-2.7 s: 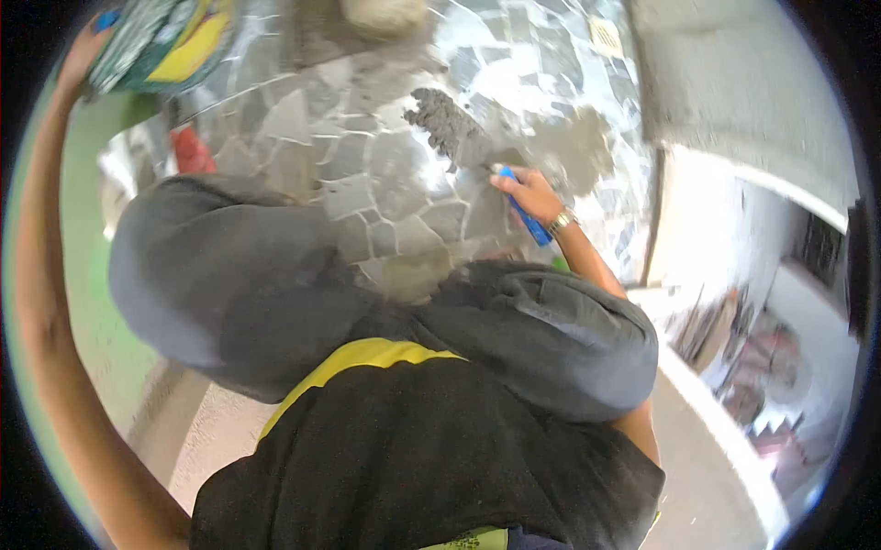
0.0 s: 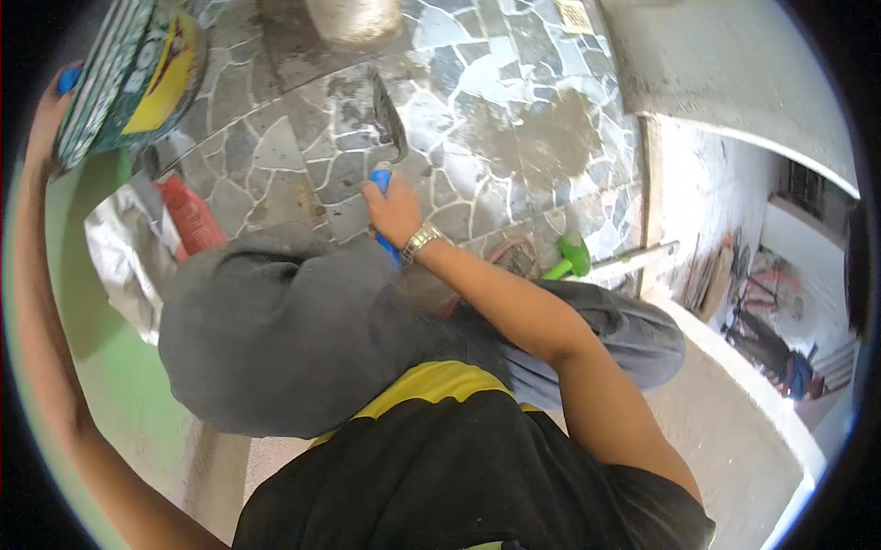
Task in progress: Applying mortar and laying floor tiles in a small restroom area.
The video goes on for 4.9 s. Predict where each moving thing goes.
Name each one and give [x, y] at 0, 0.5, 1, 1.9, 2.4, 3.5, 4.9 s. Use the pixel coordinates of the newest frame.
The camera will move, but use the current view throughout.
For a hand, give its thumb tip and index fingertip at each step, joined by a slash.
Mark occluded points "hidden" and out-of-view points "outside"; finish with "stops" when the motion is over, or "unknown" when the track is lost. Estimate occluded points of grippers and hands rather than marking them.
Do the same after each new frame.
steel trowel with blue handle: [384, 168] [367, 194] [374, 128] [343, 159] [297, 47] [312, 62] [312, 75]
right hand: [375, 178]/[391, 185] [343, 181]/[340, 198] [347, 117]/[346, 128] [332, 173]/[353, 154] [281, 67]/[309, 54] [294, 66]/[320, 65] [289, 84]/[314, 77]

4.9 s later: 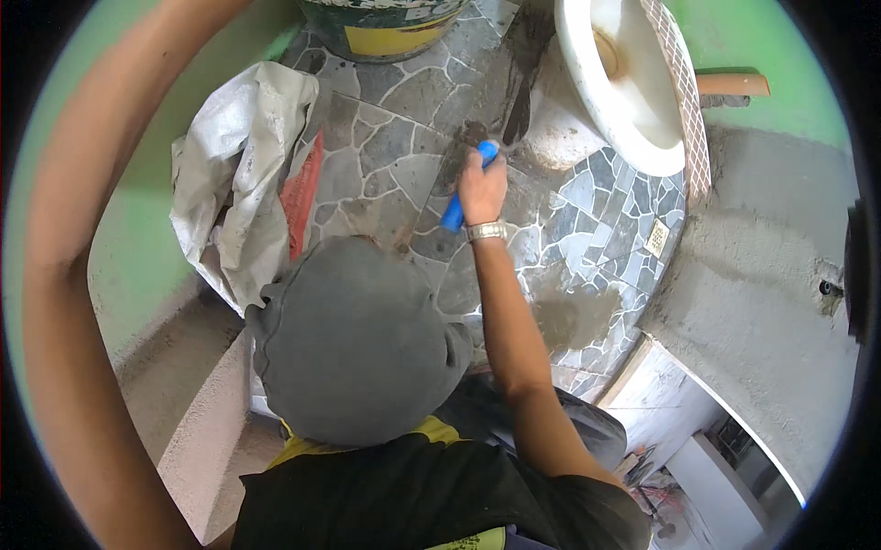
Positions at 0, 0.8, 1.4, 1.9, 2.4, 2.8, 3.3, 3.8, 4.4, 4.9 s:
steel trowel with blue handle: [490, 148] [501, 114] [478, 142] [490, 69] [508, 71] [497, 109] [494, 139] [511, 121] [516, 116] [586, 308]
right hand: [474, 140]/[486, 148] [487, 114]/[493, 124] [466, 148]/[483, 147] [482, 69]/[501, 76] [497, 67]/[507, 83] [483, 101]/[499, 111] [466, 121]/[481, 128] [479, 101]/[492, 104] [486, 93]/[498, 99] [575, 313]/[582, 302]

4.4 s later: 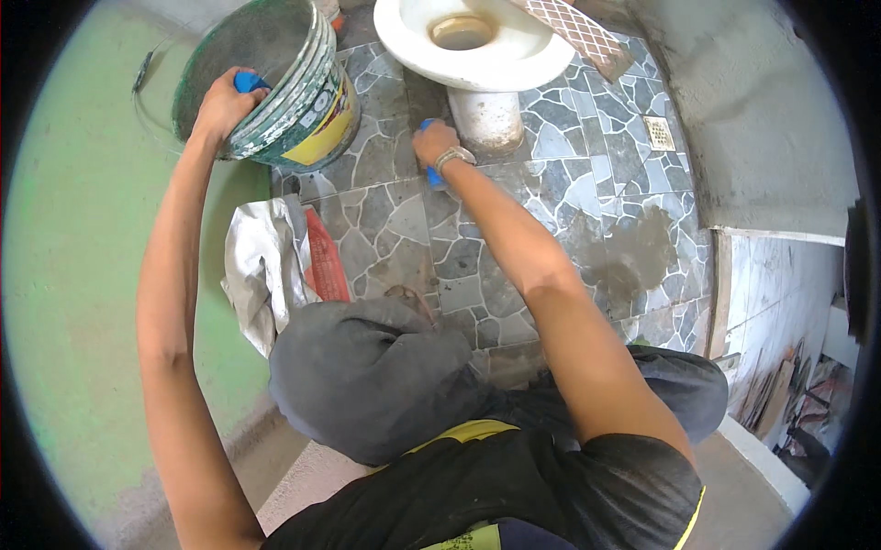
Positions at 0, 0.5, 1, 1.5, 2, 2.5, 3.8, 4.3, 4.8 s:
steel trowel with blue handle: [428, 131] [618, 239] [679, 289] [689, 266] [687, 316] [687, 316] [693, 329] [708, 329] [699, 341]
white and red cement sack: [281, 264] [281, 264] [281, 264] [281, 264] [284, 287] [354, 245] [724, 273] [722, 274] [703, 263]
hand tool with blue grip: [248, 82] [225, 83] hidden hidden hidden hidden hidden hidden hidden
left hand: [262, 87]/[251, 71] [237, 84]/[239, 72] [218, 76]/[203, 63] [249, 303]/[231, 298] [212, 266]/[207, 272] [253, 217]/[248, 228] [773, 228]/[765, 217] [744, 223]/[739, 214] [742, 208]/[736, 217]
right hand: [418, 128]/[435, 125] [616, 251]/[620, 238] [674, 274]/[668, 279] [679, 268]/[678, 277] [629, 202]/[626, 194] [595, 191]/[593, 177] [680, 328]/[683, 334] [700, 325]/[697, 333] [735, 306]/[731, 297]

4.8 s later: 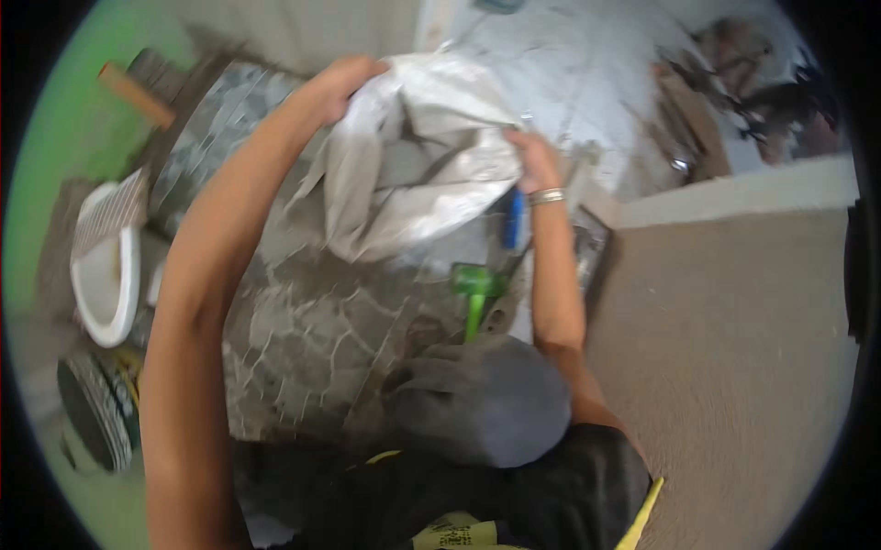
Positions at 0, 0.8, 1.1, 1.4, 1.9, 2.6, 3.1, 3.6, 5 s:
white and red cement sack: [417, 151] [394, 179] [392, 179] [350, 183] stops
left hand: [384, 66]/[391, 79] [404, 259]/[399, 254] [354, 202]/[350, 194] [301, 241]/[306, 221] [83, 406]/[84, 405] [90, 416]/[93, 413] [88, 419]/[93, 415] [90, 412]/[95, 410] [92, 411]/[100, 419]
right hand: [504, 130]/[494, 128] [424, 128]/[418, 130] [441, 204]/[442, 202] [396, 173]/[412, 159] [409, 131]/[407, 141] [192, 336]/[203, 331] [179, 285]/[180, 280] [171, 264]/[159, 257] [392, 167]/[413, 152]

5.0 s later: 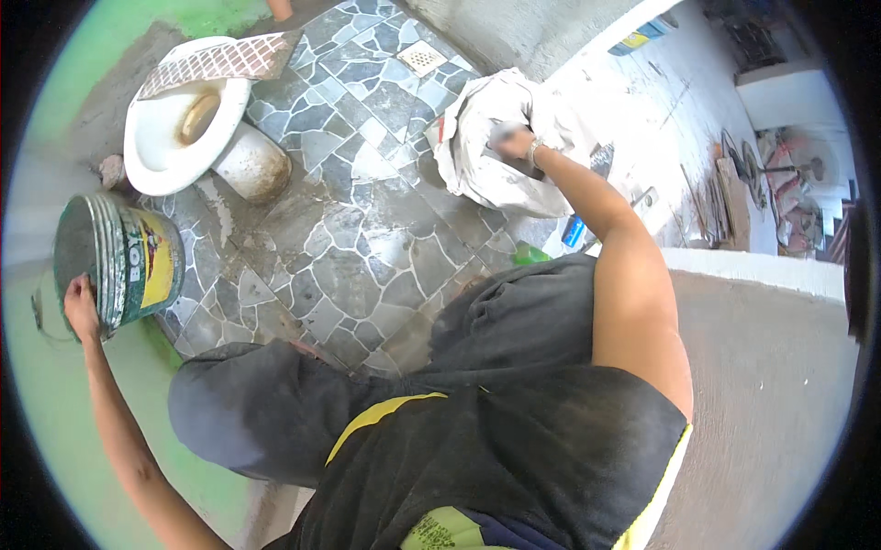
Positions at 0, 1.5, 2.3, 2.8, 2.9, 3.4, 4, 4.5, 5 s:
left hand: [83, 270]/[88, 282] [81, 278]/[86, 275] [79, 277]/[86, 275] [86, 269]/[85, 261] [84, 275]/[85, 267] [85, 267]/[85, 265] [85, 281]/[89, 279] [84, 281]/[88, 273] [86, 274]/[86, 262]
right hand: [490, 142]/[509, 138] [238, 182]/[239, 176] [217, 194]/[204, 193] [529, 135]/[539, 137] [524, 159]/[527, 144] [502, 157]/[506, 163] [284, 197]/[292, 209] [272, 203]/[265, 212] [225, 198]/[223, 203]

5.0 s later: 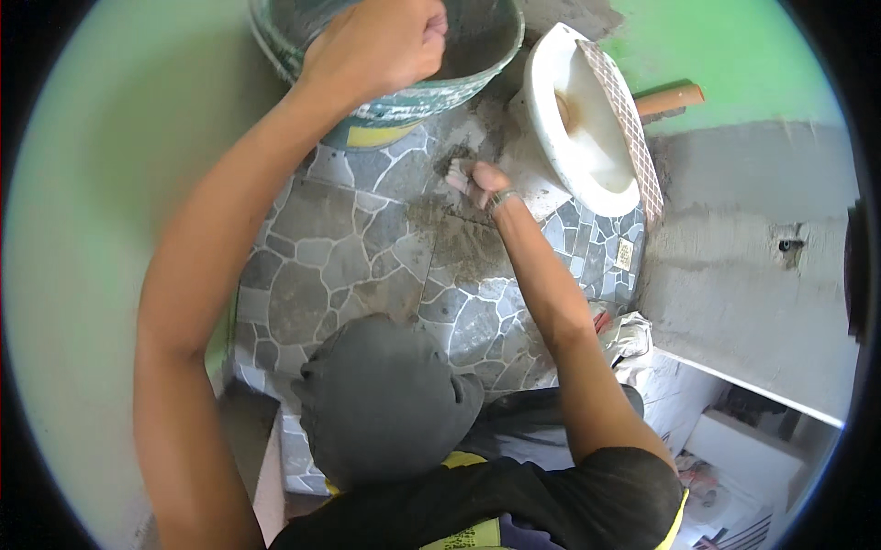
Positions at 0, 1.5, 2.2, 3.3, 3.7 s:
left hand: [437, 31]/[440, 21] [400, 18]/[390, 16] [413, 26]/[405, 26] [417, 25]/[406, 23] [395, 22]/[391, 13]
right hand: [465, 156]/[457, 154] [576, 337]/[575, 344] [563, 309]/[554, 318] [465, 114]/[471, 99] [525, 243]/[520, 221]

